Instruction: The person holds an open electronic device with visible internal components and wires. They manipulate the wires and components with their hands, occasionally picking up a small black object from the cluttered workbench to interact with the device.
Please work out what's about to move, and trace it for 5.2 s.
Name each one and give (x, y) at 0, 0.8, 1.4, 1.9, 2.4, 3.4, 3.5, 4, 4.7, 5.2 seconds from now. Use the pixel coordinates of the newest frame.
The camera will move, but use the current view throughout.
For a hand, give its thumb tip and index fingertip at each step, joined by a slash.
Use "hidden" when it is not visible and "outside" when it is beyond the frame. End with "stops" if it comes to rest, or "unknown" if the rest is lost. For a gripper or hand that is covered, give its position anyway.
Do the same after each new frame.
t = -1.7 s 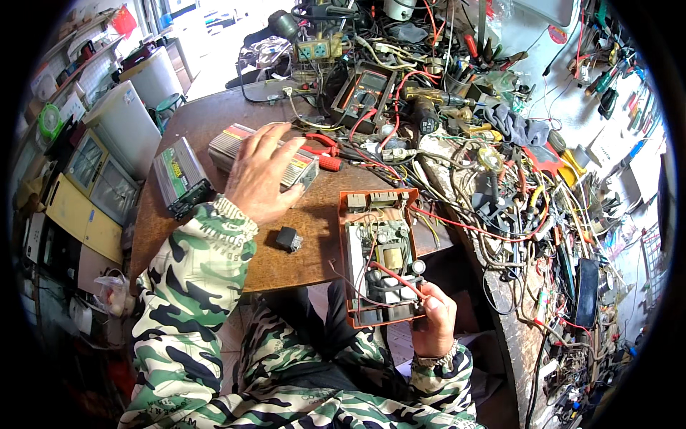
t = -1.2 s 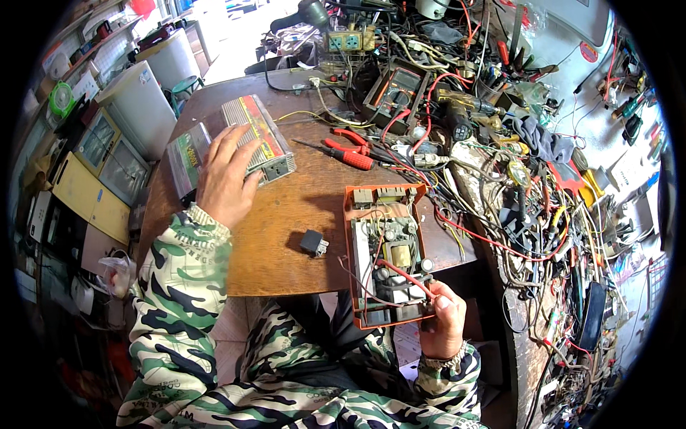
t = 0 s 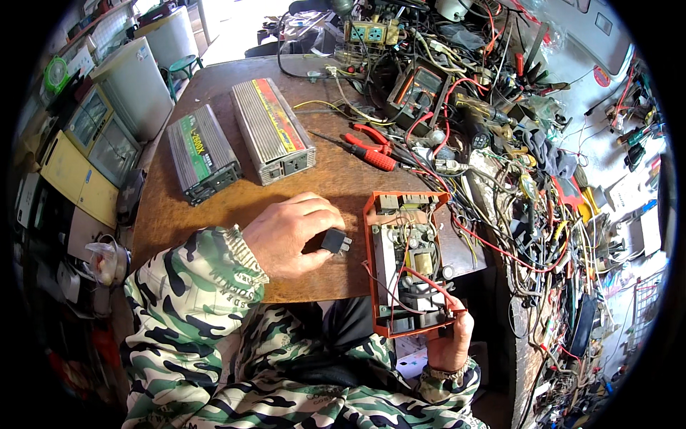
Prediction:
open orange electronic device with circuit board: (408, 264) (408, 263) (405, 263) (408, 262) (409, 261) (402, 265) (399, 265) (394, 263) stops
small black cube relay: (336, 241) (329, 215) (325, 208) (322, 210) (317, 209) (312, 205) (312, 201) (307, 193) stops
left hand: (325, 250)/(339, 226) (313, 223)/(333, 198) (315, 219)/(325, 192) (315, 216)/(323, 194) (315, 218)/(321, 194) (307, 214)/(316, 191) (307, 212)/(316, 189) (301, 207)/(311, 181) stops
right hand: (470, 313)/(443, 293) (466, 312)/(441, 294) (464, 313)/(439, 294) (468, 312)/(441, 293) (470, 311)/(444, 294) (445, 324)/(427, 295) (441, 325)/(425, 292) (430, 325)/(420, 288) (422, 325)/(419, 286) (423, 326)/(418, 287)

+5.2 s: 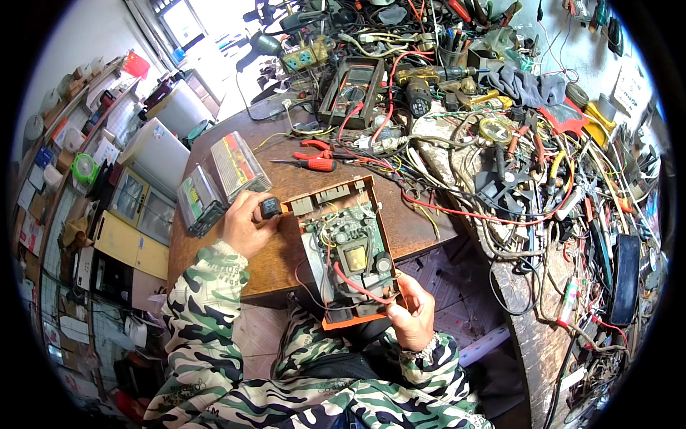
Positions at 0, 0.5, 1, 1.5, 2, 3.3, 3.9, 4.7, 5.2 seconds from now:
open orange electronic device with circuit board: (345, 252) (348, 252) (352, 252) (355, 251) (355, 249) (357, 249) (348, 249) (257, 354) (260, 371)
small black cube relay: (270, 207) (271, 207) (272, 207) (274, 207) (270, 203) (262, 205) (265, 209) (258, 224) (258, 224)
left hand: (274, 219)/(271, 197) (275, 218)/(271, 196) (276, 219)/(271, 195) (276, 219)/(272, 196) (274, 214)/(269, 193) (266, 218)/(262, 194) (270, 220)/(265, 193) (215, 360)/(252, 327) (219, 375)/(259, 340)
right hand: (388, 310)/(388, 271) (392, 307)/(390, 271) (396, 303)/(394, 271) (400, 303)/(396, 274) (401, 298)/(397, 272) (402, 299)/(399, 274) (401, 297)/(390, 274) (310, 384)/(298, 356) (311, 392)/(297, 367)

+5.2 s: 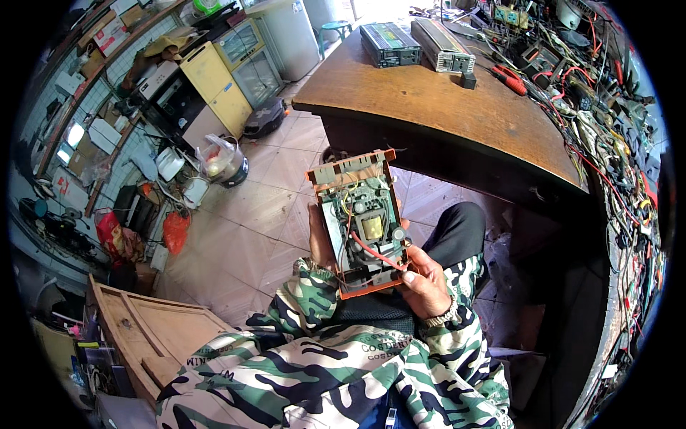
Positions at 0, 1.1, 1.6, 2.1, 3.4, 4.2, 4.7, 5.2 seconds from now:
right hand: (408, 275)/(397, 243) (399, 286)/(393, 250) (400, 284)/(394, 253) (399, 286)/(392, 251) (393, 294)/(390, 251) stops

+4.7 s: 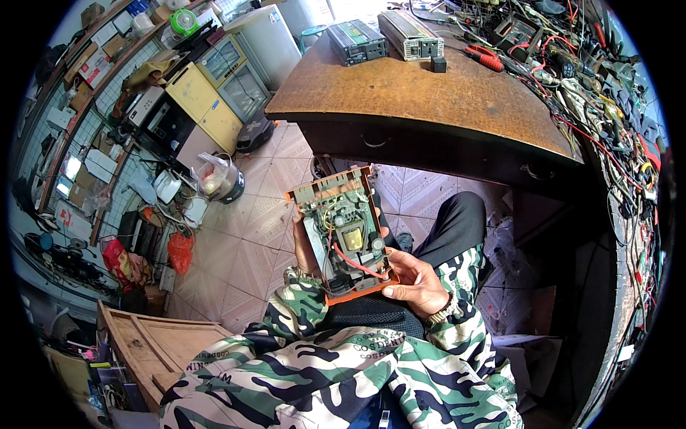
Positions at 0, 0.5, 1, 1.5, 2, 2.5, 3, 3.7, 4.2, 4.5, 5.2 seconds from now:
left hand: (296, 213)/(363, 198) (294, 212)/(362, 199) (296, 217)/(344, 198) (293, 221)/(333, 202) (290, 221)/(340, 206) (299, 213)/(365, 209) (305, 218)/(365, 209) (286, 230)/(316, 207) (289, 225)/(321, 208) (292, 226)/(319, 210) (297, 219)/(333, 209)
right hand: (385, 292)/(381, 250) (385, 292)/(380, 251) (381, 214)/(377, 198) (397, 212)/(393, 204) (397, 220)/(393, 210) (398, 265)/(393, 253) (392, 276)/(388, 271) (394, 281)/(391, 275) (389, 280)/(387, 275) stops

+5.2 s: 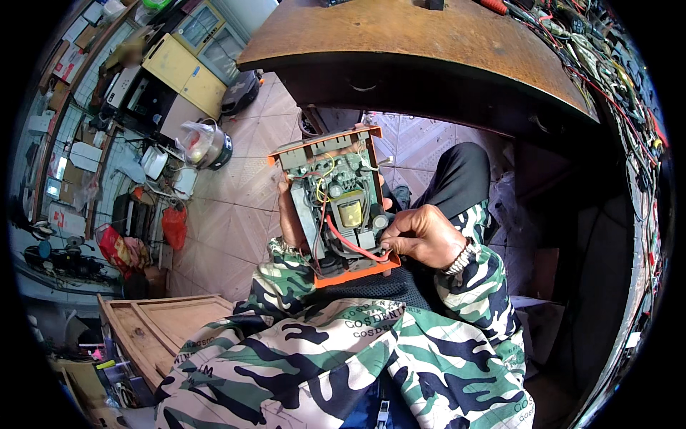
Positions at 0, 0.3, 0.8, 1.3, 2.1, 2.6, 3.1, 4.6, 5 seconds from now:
left hand: (278, 178)/(319, 165) (276, 182)/(320, 166) (273, 183)/(325, 165) (284, 178)/(358, 165) (282, 180)/(322, 166) (300, 172)/(336, 162) (293, 174)/(324, 159) (289, 173)/(358, 163) (288, 173)/(361, 162)
right hand: (387, 246)/(386, 241) (383, 240)/(390, 247) (388, 241)/(386, 248) (394, 257)/(389, 243) (392, 252)/(395, 242) (393, 235)/(390, 239) (389, 243)/(390, 246) (403, 235)/(395, 238) (392, 256)/(383, 235)

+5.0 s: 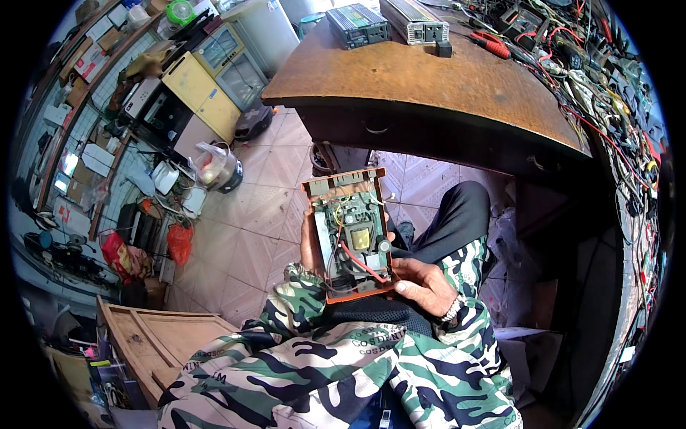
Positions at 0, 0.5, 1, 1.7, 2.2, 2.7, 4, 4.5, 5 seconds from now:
left hand: (306, 205)/(371, 199) (307, 208)/(371, 203) (304, 210)/(370, 202) (301, 210)/(370, 202) (303, 210)/(369, 200) (305, 204)/(372, 199) (307, 214)/(350, 206) (317, 214)/(339, 209) (312, 210)/(364, 204)
right hand: (396, 284)/(388, 266) (388, 297)/(387, 265) (388, 298)/(387, 265) (387, 299)/(387, 265) (389, 298)/(389, 265) (390, 296)/(388, 263) (395, 286)/(386, 270) stops

